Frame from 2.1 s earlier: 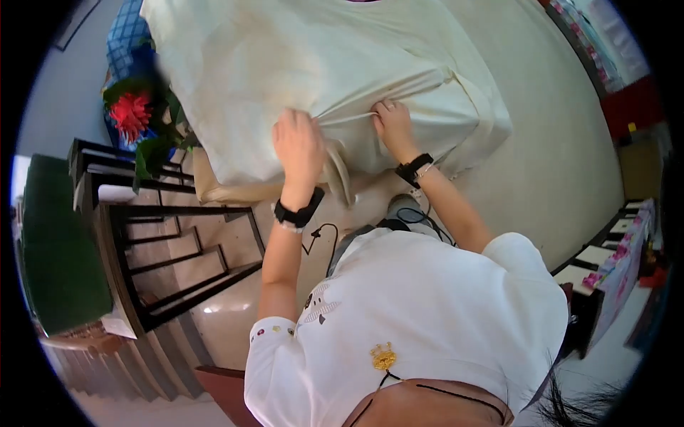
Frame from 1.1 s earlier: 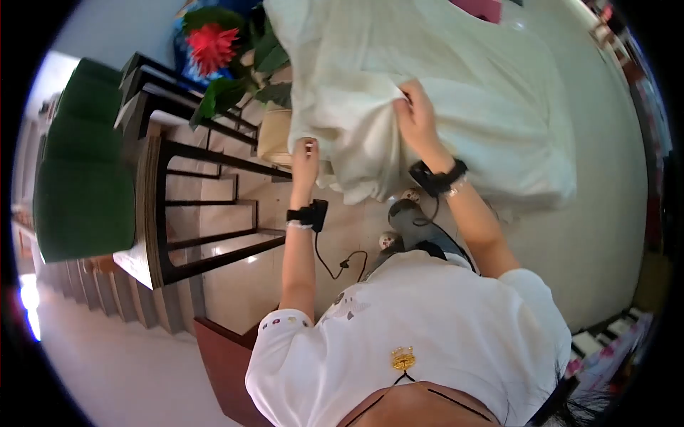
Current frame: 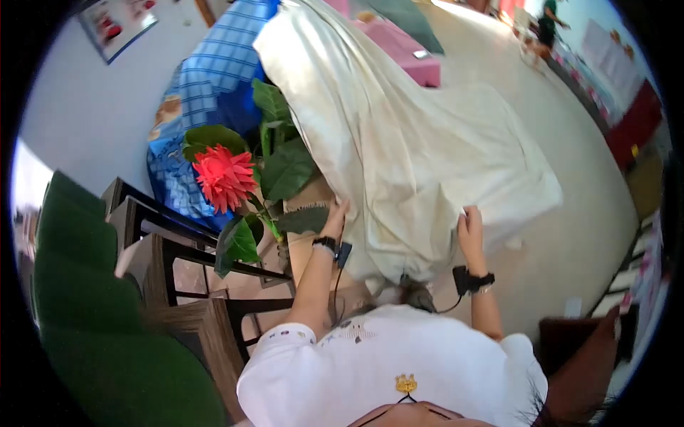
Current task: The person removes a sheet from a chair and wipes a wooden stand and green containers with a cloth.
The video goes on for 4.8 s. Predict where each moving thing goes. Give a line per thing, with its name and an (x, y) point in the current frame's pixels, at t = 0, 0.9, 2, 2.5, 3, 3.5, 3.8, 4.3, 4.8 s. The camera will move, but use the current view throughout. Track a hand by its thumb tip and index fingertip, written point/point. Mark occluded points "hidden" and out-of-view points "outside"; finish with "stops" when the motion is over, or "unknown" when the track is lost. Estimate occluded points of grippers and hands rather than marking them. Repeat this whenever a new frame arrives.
large cream-white sheet: (411, 160) (382, 184) (395, 167) (356, 142) (400, 144) (250, 153) (233, 146) (246, 144) (237, 120)
left hand: (347, 202)/(341, 195) (125, 141)/(129, 130) (124, 117)/(118, 109) (237, 111)/(245, 100) (383, 118)/(377, 87) (156, 90)/(156, 72) (95, 111)/(100, 106) (77, 110)/(83, 104) (105, 136)/(108, 145)
right hand: (464, 216)/(465, 214) (427, 258)/(442, 240) (400, 224)/(401, 221) (419, 154)/(418, 158) (315, 56)/(323, 37) (198, 81)/(196, 70) (215, 61)/(205, 27) (317, 152)/(307, 126) (277, 108)/(267, 103)

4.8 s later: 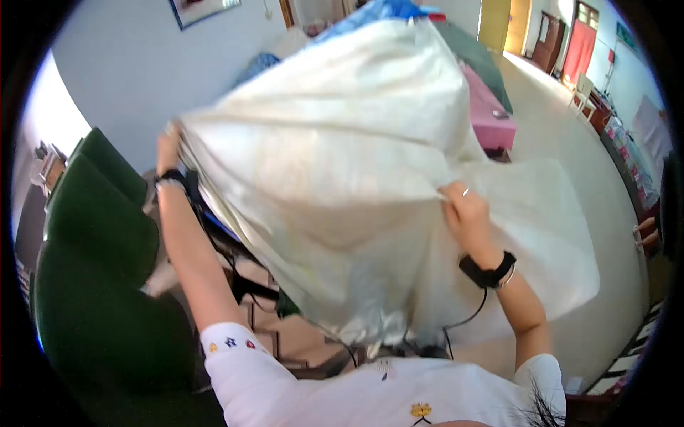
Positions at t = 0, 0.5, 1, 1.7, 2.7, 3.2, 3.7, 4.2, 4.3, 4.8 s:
large cream-white sheet: (385, 181) (423, 187) (407, 236) (422, 240) (366, 216) (374, 204) (365, 195) (370, 185) (371, 183) (407, 200)
left hand: (180, 124)/(181, 135) (248, 172)/(248, 173) (264, 207)/(250, 202) (298, 253)/(289, 256) (213, 161)/(211, 166) (268, 187)/(264, 190) (265, 154)/(266, 161) unknown
right hand: (452, 198)/(448, 191) (441, 214)/(441, 208) (433, 233)/(430, 221) (494, 281)/(496, 268) (506, 246)/(506, 250) (465, 297)/(465, 283) (465, 297)/(468, 290) unknown

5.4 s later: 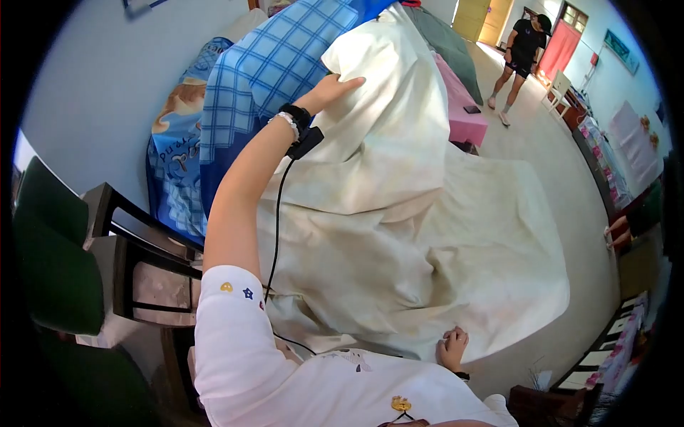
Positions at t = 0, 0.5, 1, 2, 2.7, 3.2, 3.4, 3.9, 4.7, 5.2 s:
large cream-white sheet: (406, 219) (402, 194) (388, 199) (307, 195) stops
small gray cleaning cloth: hidden hidden hidden hidden (577, 387) (577, 387) (577, 387) (570, 400) outside outside
left hand: (362, 80)/(349, 81) outside (226, 52)/(217, 54) (411, 161)/(422, 141) unknown
right hand: (441, 344)/(446, 338) (443, 342)/(449, 337) (441, 341)/(448, 336) (443, 343)/(450, 339) (486, 397)/(496, 390) (497, 404)/(504, 403) (501, 414)/(507, 414) (494, 426)/outside outside outside

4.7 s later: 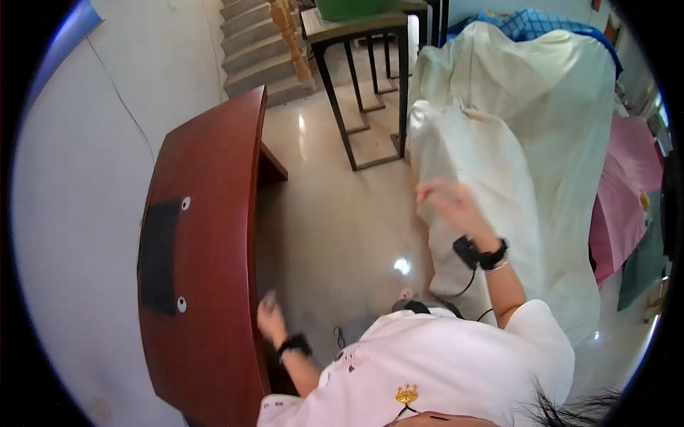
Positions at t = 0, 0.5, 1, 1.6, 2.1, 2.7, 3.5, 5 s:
small gray cleaning cloth: (269, 300) (398, 209) (295, 102) (340, 51) (373, 21) (413, 2) outside outside
left hand: (271, 309)/(262, 303) (385, 228)/(384, 214) (319, 147)/(319, 130) (254, 34)/(264, 21) outside (324, 18)/(329, 12) outside outside
right hand: (416, 219)/(406, 212) (538, 166)/(519, 154) (328, 97)/(325, 73) (347, 97)/(353, 81) (403, 78)/(411, 68) (438, 40)/(448, 38) outside outside

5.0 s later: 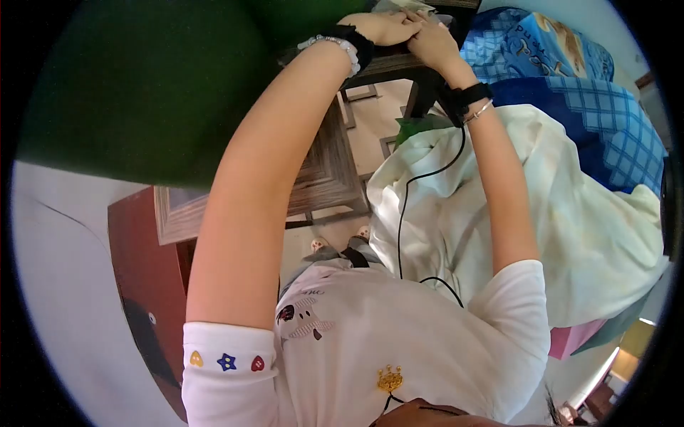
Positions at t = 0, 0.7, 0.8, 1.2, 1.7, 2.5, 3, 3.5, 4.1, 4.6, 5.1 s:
small gray cleaning cloth: (411, 10) (345, 82) (333, 98) (282, 171) (188, 208) (293, 137) (196, 208) (154, 191) (195, 210) (310, 109) (314, 52)
left hand: (417, 25)/(404, 15) (338, 94)/(341, 86) (341, 108)/(344, 96) (317, 230)/(291, 194) (190, 243)/(182, 226) (343, 190)/(321, 150) (209, 260)/(194, 225) (154, 225)/(150, 205) (227, 256)/(210, 215) (356, 167)/(332, 114) (372, 66)/(339, 50)
right hand: (402, 33)/(396, 16) (330, 99)/(322, 92) (336, 118)/(326, 110) (314, 232)/(296, 215) (211, 250)/(204, 238) (321, 189)/(313, 162) (217, 243)/(206, 222) (164, 228)/(156, 213) (223, 252)/(209, 232) (346, 158)/(324, 144) (338, 84)/(325, 66)

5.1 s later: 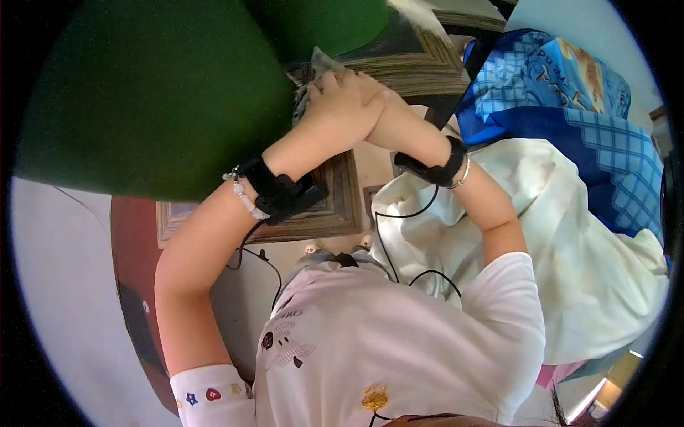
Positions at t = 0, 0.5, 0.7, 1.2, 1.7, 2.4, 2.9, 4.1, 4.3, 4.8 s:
small gray cleaning cloth: (317, 75) (371, 13) (355, 44) (419, 18) (427, 48) outside outside outside outside outside
left hand: (383, 97)/(347, 72) (400, 54)/(363, 31) (388, 76)/(353, 50) (453, 43)/(429, 31) (444, 75)/(433, 54) (442, 0)/(416, 0) outside (475, 5)/outside (462, 5)/(433, 2) (444, 3)/outside
right hand: (342, 114)/(328, 92) (354, 76)/(346, 47) (347, 91)/(334, 63) (419, 62)/(411, 39) (423, 94)/(412, 65) (415, 20)/(400, 4) (407, 7)/(403, 2) (450, 11)/outside (413, 16)/(406, 8) (407, 15)/(395, 0)

